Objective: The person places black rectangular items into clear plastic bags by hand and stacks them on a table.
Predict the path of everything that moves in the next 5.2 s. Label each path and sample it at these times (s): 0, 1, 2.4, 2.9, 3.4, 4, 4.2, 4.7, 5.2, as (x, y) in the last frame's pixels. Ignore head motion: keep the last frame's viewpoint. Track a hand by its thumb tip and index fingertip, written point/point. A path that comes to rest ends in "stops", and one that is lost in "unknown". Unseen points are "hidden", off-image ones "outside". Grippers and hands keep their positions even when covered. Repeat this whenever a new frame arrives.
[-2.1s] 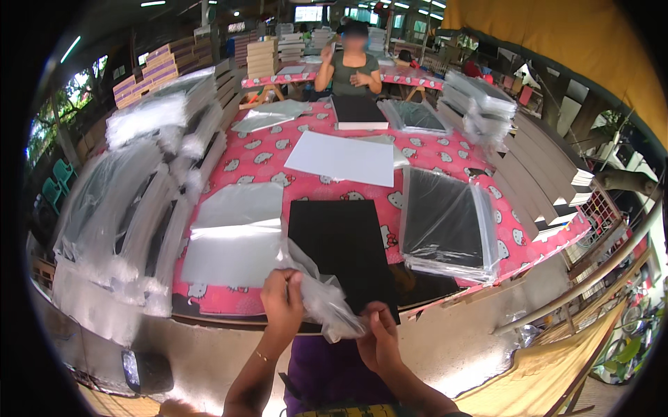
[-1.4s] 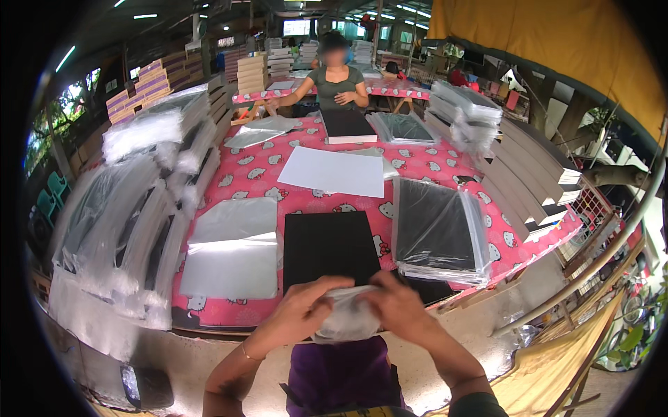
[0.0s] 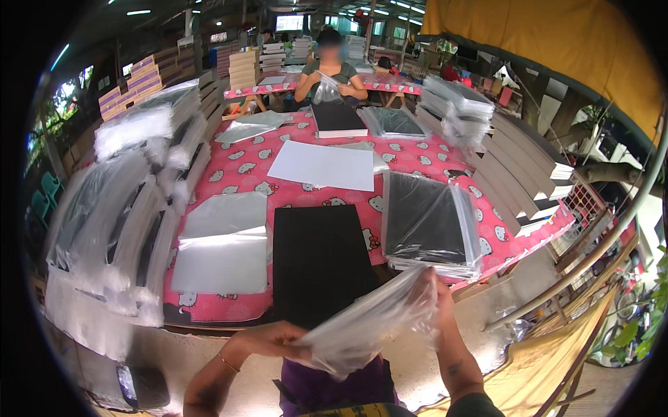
clear plastic bag: (365, 325) (332, 337) (323, 192) (359, 185) (439, 191) (430, 224) (421, 225) stops
black and white board: (322, 261) (321, 267) (323, 202) (359, 187) (437, 192) (430, 224) (421, 225) stops
clear plastic bag: (222, 243) (222, 243) (222, 243) (222, 243) (222, 243) (222, 243) (222, 243) (227, 256) (323, 236)
left hand: (292, 339)/(300, 336) (284, 336)/(284, 321) (271, 248)/(270, 237) (297, 243)/(298, 250) (401, 229)/(402, 232) (316, 259)/(317, 250) (238, 276)/(236, 272) (272, 262)/(277, 267) (251, 251)/(245, 240)
right hand: (425, 286)/(400, 290) (399, 323)/(397, 306) (373, 241)/(371, 235) (402, 229)/(396, 224) (486, 229)/(483, 224) (471, 262)/(480, 255) (478, 253)/(488, 247) (288, 272)/(279, 271) (381, 238)/(367, 236)

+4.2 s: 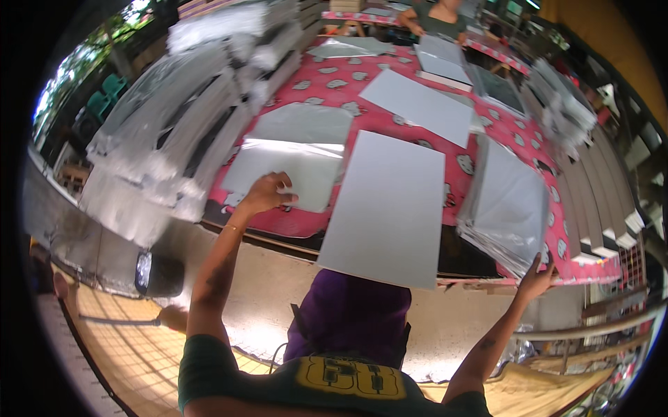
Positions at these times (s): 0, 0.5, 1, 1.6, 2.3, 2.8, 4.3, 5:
clear plastic bag: (292, 154) (288, 165) (401, 173) (485, 224) (391, 230) (399, 251) (423, 304) (374, 277)
clear plastic bag: hidden hidden (306, 160) (167, 121) (245, 155) stops
left hand: (293, 189)/(291, 185) (337, 184)/(340, 190) (316, 167)/(312, 153) (195, 130)/(187, 120) (362, 208)/(362, 210) (341, 236)/(344, 232) (352, 302)/(355, 294) (312, 263)/(323, 252)
right hand: (538, 254)/(549, 252) (351, 199)/(341, 195) (463, 196)/(448, 189) (558, 252)/(551, 239) (417, 243)/(422, 235) (414, 262)/(415, 237) (489, 310)/(467, 292) (446, 305)/(440, 285)

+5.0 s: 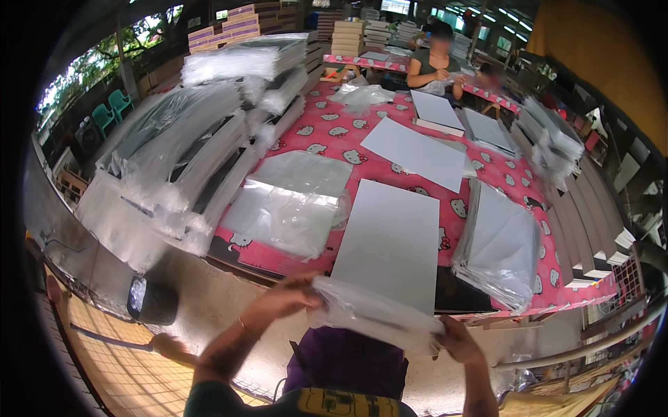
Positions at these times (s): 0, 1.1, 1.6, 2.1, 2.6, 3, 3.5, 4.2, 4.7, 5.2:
clear plastic bag: (376, 315) (400, 151) (405, 150) (525, 215) (503, 239) (504, 238) (505, 245) (500, 241) stops
black and white board: (389, 248) (400, 153) (404, 152) (526, 216) (502, 239) (503, 238) (505, 245) (500, 241) stops
clear plastic bag: (292, 203) (292, 203) (292, 203) (292, 203) (292, 203) (292, 203) (292, 203) (331, 244) (385, 256) (399, 288)
left hand: (319, 302)/(330, 292) (309, 168)/(319, 158) (362, 186)/(360, 179) (490, 231)/(484, 230) (463, 252)/(460, 261) (463, 251)/(460, 263) (468, 253)/(462, 244) (337, 222)/(326, 226) (348, 227)/(347, 226) (355, 266)/(362, 266)
right hand: (444, 339)/(437, 321) (485, 202)/(479, 192) (443, 213)/(443, 212) (551, 270)/(551, 267) (515, 298)/(523, 300) (516, 289)/(528, 288) (526, 299)/(536, 303) (426, 218)/(399, 205) (405, 262)/(406, 256) (391, 299)/(385, 295)

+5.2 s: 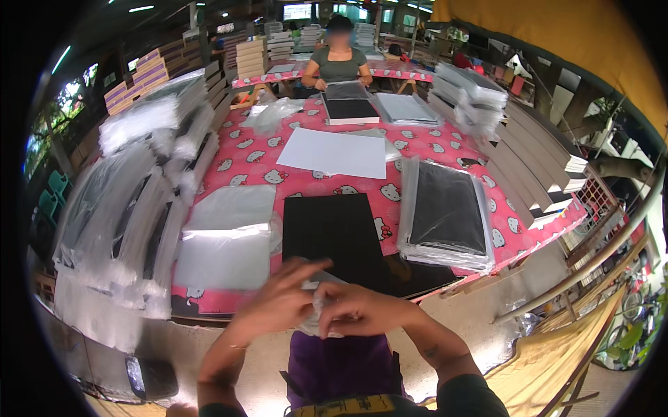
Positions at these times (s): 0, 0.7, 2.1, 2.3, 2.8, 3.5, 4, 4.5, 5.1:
clear plastic bag: (318, 304) (377, 268) (340, 337) (342, 337) (334, 325) (336, 169) (437, 156) (449, 204) (438, 211)
black and white board: (332, 242) (332, 242) (333, 259) (336, 260) (331, 281) (337, 172) (437, 156) (448, 204) (438, 211)
stack of black and white boards: hidden hidden hidden hidden (347, 279) (347, 279) (347, 279) (347, 279) (329, 266)
left hand: (296, 286)/(302, 284) (304, 270)/(297, 261) (284, 336)/(283, 324) (284, 337)/(280, 317) (200, 301)/(226, 281) (274, 234)/(270, 220) (375, 195)/(380, 198) (411, 225)/(412, 226) (253, 312)/(247, 301)
right hand: (340, 308)/(332, 305) (456, 230)/(428, 231) (402, 326)/(403, 306) (404, 327)/(402, 307) (474, 283)/(455, 243) (385, 231)/(383, 232) (468, 203)/(465, 201) (486, 249)/(486, 245) (391, 299)/(382, 298)

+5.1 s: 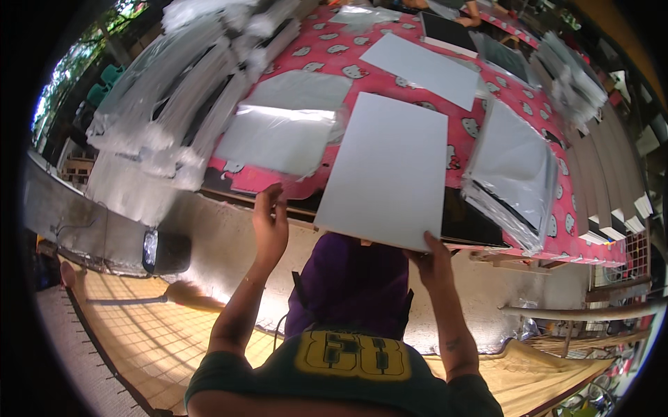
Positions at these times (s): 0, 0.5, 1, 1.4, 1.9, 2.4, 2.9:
stack of black and white boards: (388, 169) (377, 165) (365, 168) (376, 155) stops
clear plastic bag: (284, 123) (284, 123) (284, 123) (280, 127) (356, 169) (503, 197) (424, 208)
clear plastic bag: hidden hidden hidden hidden (311, 159) (206, 73) (268, 128)
left hand: (286, 200)/(284, 186) (331, 215)/(327, 195) (308, 204)/(311, 190) (288, 142)/(289, 141) (339, 172)/(336, 172) (255, 122)/(254, 119) (378, 187)/(375, 181)
right hand: (434, 233)/(424, 228) (459, 215)/(448, 208) (431, 238)/(427, 230) (430, 230)/(431, 222) (398, 188)/(389, 180) (530, 213)/(534, 198) (408, 200)/(413, 199)

